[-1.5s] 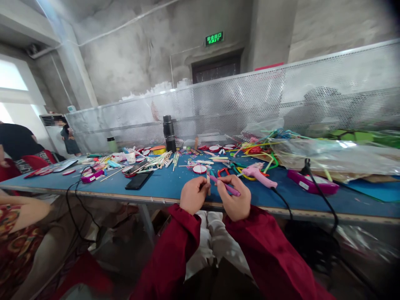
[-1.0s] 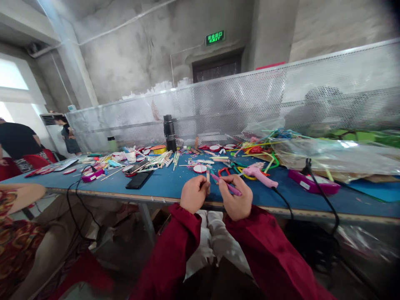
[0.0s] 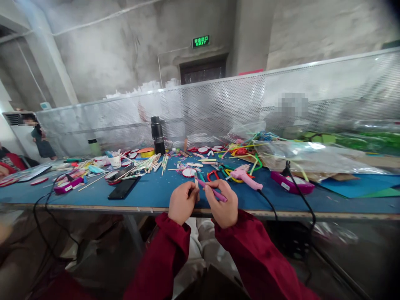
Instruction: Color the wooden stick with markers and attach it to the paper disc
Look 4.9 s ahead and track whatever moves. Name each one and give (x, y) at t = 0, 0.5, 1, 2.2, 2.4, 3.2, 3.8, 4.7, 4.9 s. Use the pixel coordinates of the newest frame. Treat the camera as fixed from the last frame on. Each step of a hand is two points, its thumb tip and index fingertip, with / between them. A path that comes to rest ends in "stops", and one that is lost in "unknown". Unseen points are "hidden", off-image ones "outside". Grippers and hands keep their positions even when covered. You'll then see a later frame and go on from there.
wooden craft stick: (197, 185) (196, 183) (196, 185) (193, 177) (194, 176) stops
purple marker: (212, 191) (211, 189) (210, 191) (204, 169) (207, 169) (213, 175) (216, 178) stops
left hand: (198, 187)/(198, 197) (197, 187)/(196, 196) (198, 187)/(197, 195) (196, 173)/(196, 181) unknown
right hand: (208, 186)/(206, 188) (206, 184)/(205, 188) (205, 186)/(204, 188) (202, 169)/(202, 165) (204, 169)/(203, 165) (210, 175)/(207, 171) (212, 173)/(212, 176) stops

